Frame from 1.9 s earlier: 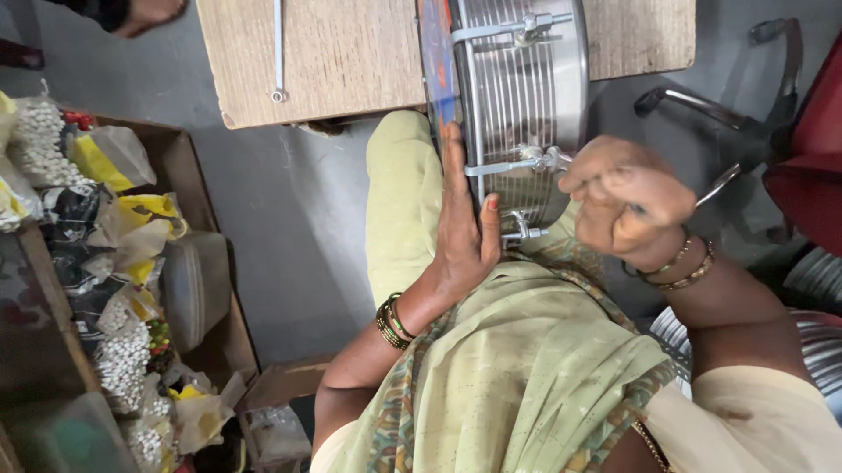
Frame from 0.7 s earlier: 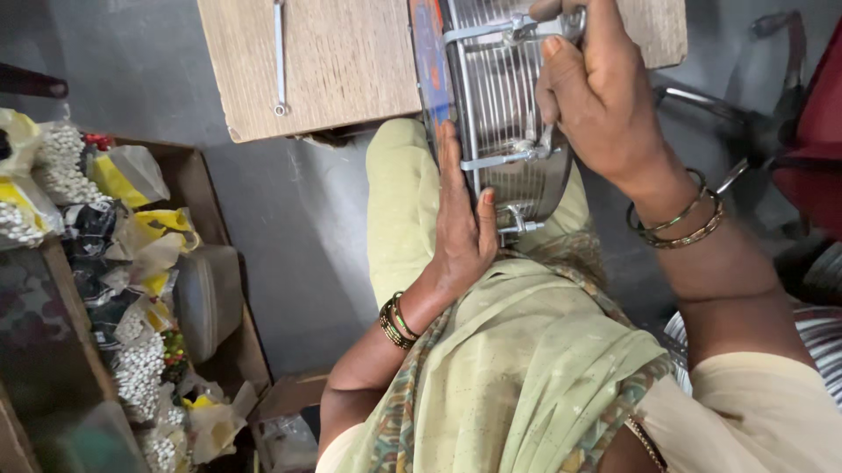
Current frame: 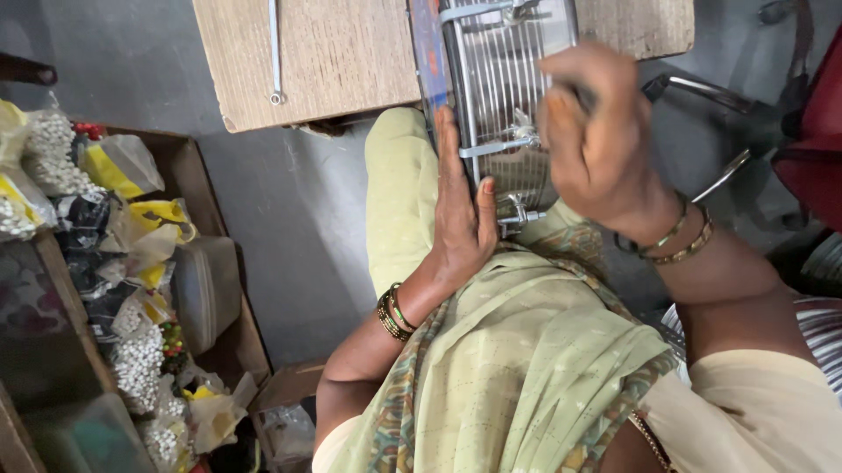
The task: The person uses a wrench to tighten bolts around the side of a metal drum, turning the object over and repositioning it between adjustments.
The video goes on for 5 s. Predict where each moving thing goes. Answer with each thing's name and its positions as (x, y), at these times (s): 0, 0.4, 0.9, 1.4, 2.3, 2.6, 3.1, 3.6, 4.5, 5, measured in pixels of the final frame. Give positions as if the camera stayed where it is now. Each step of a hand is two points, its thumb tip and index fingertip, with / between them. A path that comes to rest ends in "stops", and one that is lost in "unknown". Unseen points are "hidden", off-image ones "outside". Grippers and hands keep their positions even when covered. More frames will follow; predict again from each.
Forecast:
steel bowl-shaped drum with tension bolts: (500, 89) (494, 101) (499, 94) (507, 86) (482, 112) (485, 116) (490, 112) (499, 109) stops
steel open-ended wrench: (559, 112) (538, 81) (622, 85) (569, 156) (586, 95) (574, 97) (554, 8) (568, 29) (553, 35) (589, 39)
left hand: (483, 179)/(444, 126) (479, 168)/(423, 103) (460, 74)/outside (473, 72)/(435, 3) (453, 127)/(422, 79) (467, 138)/(443, 89) (472, 126)/(447, 71) (487, 133)/(466, 78) (484, 132)/(465, 75) (477, 122)/(455, 65)
right hand: (554, 99)/(562, 73) (525, 36)/(514, 1) (605, 58)/(611, 27) (562, 145)/(570, 130) (595, 96)/(621, 58) (563, 62)/(587, 31) outside outside outside/(558, 8) (601, 5)/outside

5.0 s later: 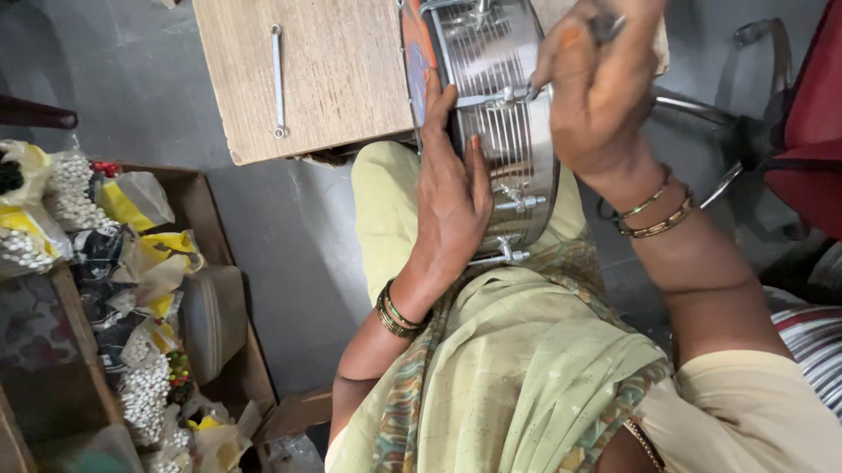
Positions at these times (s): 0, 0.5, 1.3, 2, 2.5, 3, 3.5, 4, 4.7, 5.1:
steel bowl-shaped drum with tension bolts: (489, 125) (493, 125) (481, 131) (406, 153) (400, 167) (423, 101) (458, 76) (505, 83) (511, 86) (529, 82)
steel open-ended wrench: (568, 59) (533, 53) (606, 148) (531, 127) (514, 122) (528, 50) (586, 57) (686, 71) (576, 204) (616, 129)
left hand: (469, 138)/(446, 87) (470, 141)/(448, 85) (441, 5)/outside (290, 120)/(291, 108) (267, 147)/(273, 133) (351, 147)/(353, 135) (417, 114)/(421, 102) (463, 88)/(473, 70) (490, 96)/(498, 76) (516, 91)/(523, 78)
right hand: (577, 29)/(576, 13) outside/(528, 29) (627, 95)/(603, 98) (517, 123)/(513, 123) (503, 118)/(508, 119) (512, 39)/(504, 39) (531, 56)/(528, 53) (696, 29)/(680, 31) (564, 185)/(587, 171) (621, 115)/(625, 92)

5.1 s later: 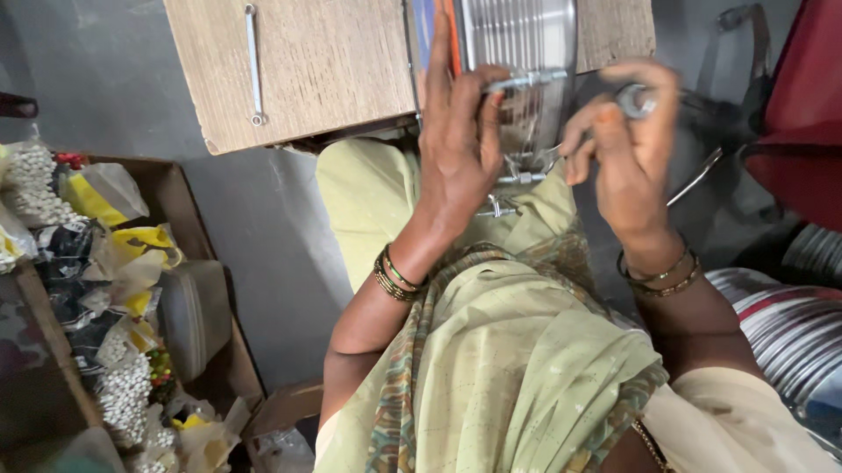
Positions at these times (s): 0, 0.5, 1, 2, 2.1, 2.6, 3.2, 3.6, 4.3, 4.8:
steel bowl-shaped drum with tension bolts: (507, 81) (483, 72) (487, 72) (504, 76) (506, 77) (510, 75) (518, 77) (512, 84) (515, 78) (506, 94)
steel open-ended wrench: (595, 129) (530, 167) (584, 132) (636, 130) (633, 107) (579, 53) (621, 116) (550, 56) (579, 46) (539, 42)
left hand: (493, 90)/(500, 77) (447, 57)/(450, 44) (460, 69)/(469, 54) (478, 83)/(490, 61) (487, 90)/(499, 70) (504, 107)/(511, 91) (507, 106)/(515, 90) (496, 107)/(506, 94) (502, 106)/(512, 91) (502, 1)/outside
right hand: (599, 115)/(603, 91) (533, 189)/(541, 198) (581, 115)/(601, 84) (632, 120)/(660, 90) (635, 103)/(665, 78) (594, 6)/(590, 23) (623, 109)/(663, 91) outside/(555, 12) (587, 14)/(590, 13) (540, 3)/outside

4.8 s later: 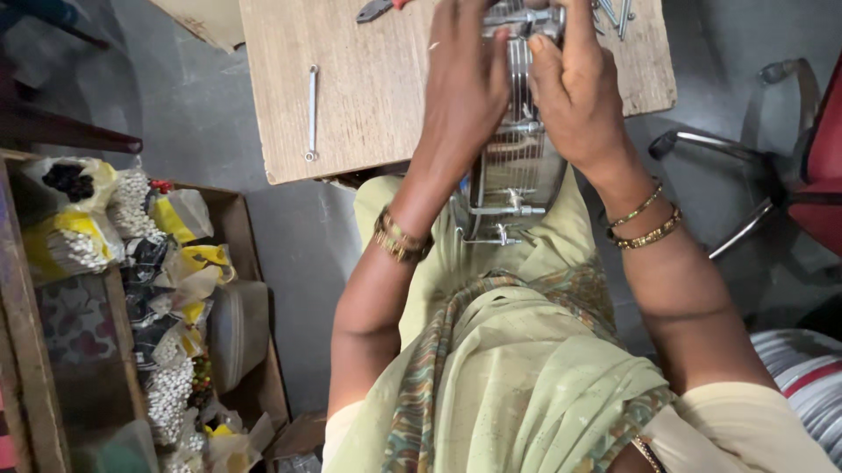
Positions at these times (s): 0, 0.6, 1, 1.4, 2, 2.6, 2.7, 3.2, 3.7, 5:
steel bowl-shaped drum with tension bolts: (513, 118) (502, 118) (496, 116) (492, 106) (487, 116) (487, 123) (475, 129) (467, 140) (486, 140) (483, 143)
steel open-ended wrench: (539, 72) (558, 101) (550, 152) (525, 136) (532, 160) (511, 140) (570, 126) (526, 138) (528, 85) (509, 97)
left hand: (509, 40)/(498, 10) (501, 55)/(483, 42) (492, 49)/(473, 38) (470, 33)/(467, 13) (461, 62)/(463, 47) (466, 98)/(472, 83) (452, 110)/(458, 96) (450, 149)/(457, 131) (475, 147)/(479, 135) (463, 135)/(468, 122)
right hand: (539, 40)/outside (558, 83)/(568, 50) (545, 149)/(563, 131) (516, 127)/(516, 114) (531, 154)/(542, 132) (515, 114)/(513, 79) (559, 102)/(569, 68) (525, 139)/(545, 109) (517, 42)/(522, 18) (495, 74)/(495, 42)

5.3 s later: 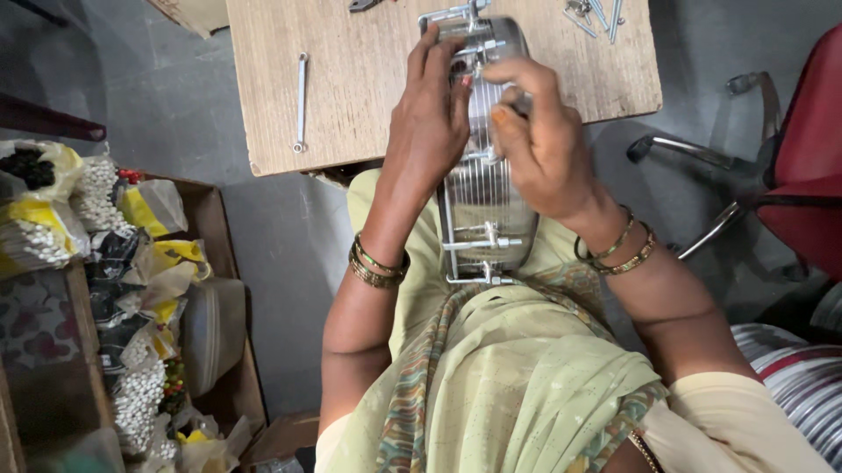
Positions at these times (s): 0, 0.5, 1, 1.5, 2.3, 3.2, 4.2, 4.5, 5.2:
steel bowl-shaped drum with tension bolts: (482, 151) (484, 143) (490, 146) (443, 152) (412, 166) (451, 120) (452, 82) (450, 78) (464, 98)
steel open-ended wrench: (507, 125) (547, 30) (500, 22) (586, 91) hidden hidden (492, 154) (503, 140) (556, 136)
left hand: (462, 77)/(453, 35) (464, 92)/(457, 52) (465, 83)/(461, 46) (371, 106)/(363, 81) (310, 127)/(305, 124) (420, 193)/(412, 186) (397, 69)/(354, 25) (433, 32)/outside (457, 34)/(438, 13)
right hand: (506, 103)/(506, 71) (536, 13)/outside outside/(488, 8) (602, 42)/(585, 38) (492, 130)/(477, 130) (489, 16)/(479, 22) (480, 143)/(477, 134) (492, 130)/(485, 123) (551, 121)/(549, 107)

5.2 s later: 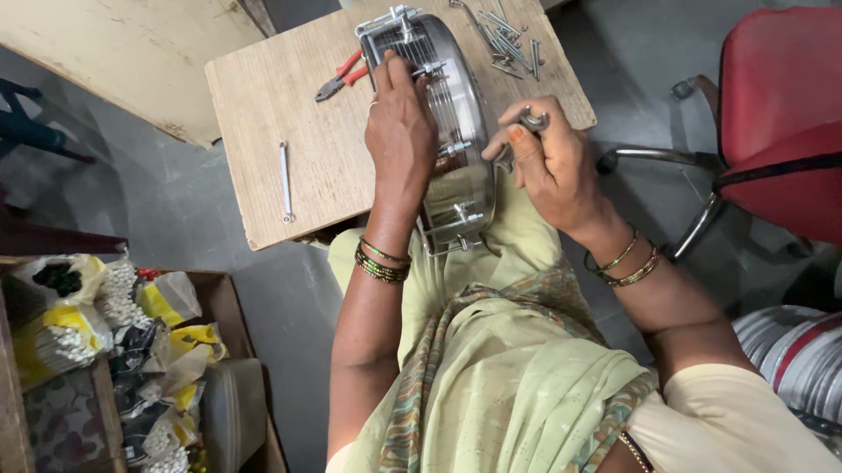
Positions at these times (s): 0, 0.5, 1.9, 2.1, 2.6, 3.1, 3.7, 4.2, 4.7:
steel open-ended wrench: (520, 138) (524, 93) (496, 81) (464, 95) (483, 148) (476, 98) (480, 145) (488, 91) (464, 101)
left hand: (423, 79)/(403, 66) (418, 82)/(406, 73) (405, 66)/(394, 48) (415, 72)/(402, 51) (417, 65)/(408, 54) (424, 70)/(412, 51) (419, 69)/(406, 51) (419, 72)/(406, 52) (425, 78)/(413, 62)
right hand: (512, 126)/(508, 116) (523, 63)/(526, 51) (499, 53)/(499, 26) (458, 57)/(463, 66) (492, 177)/(497, 179) (469, 67)/(464, 25) (467, 174)/(465, 179) (478, 66)/(474, 40) (449, 73)/(440, 51)

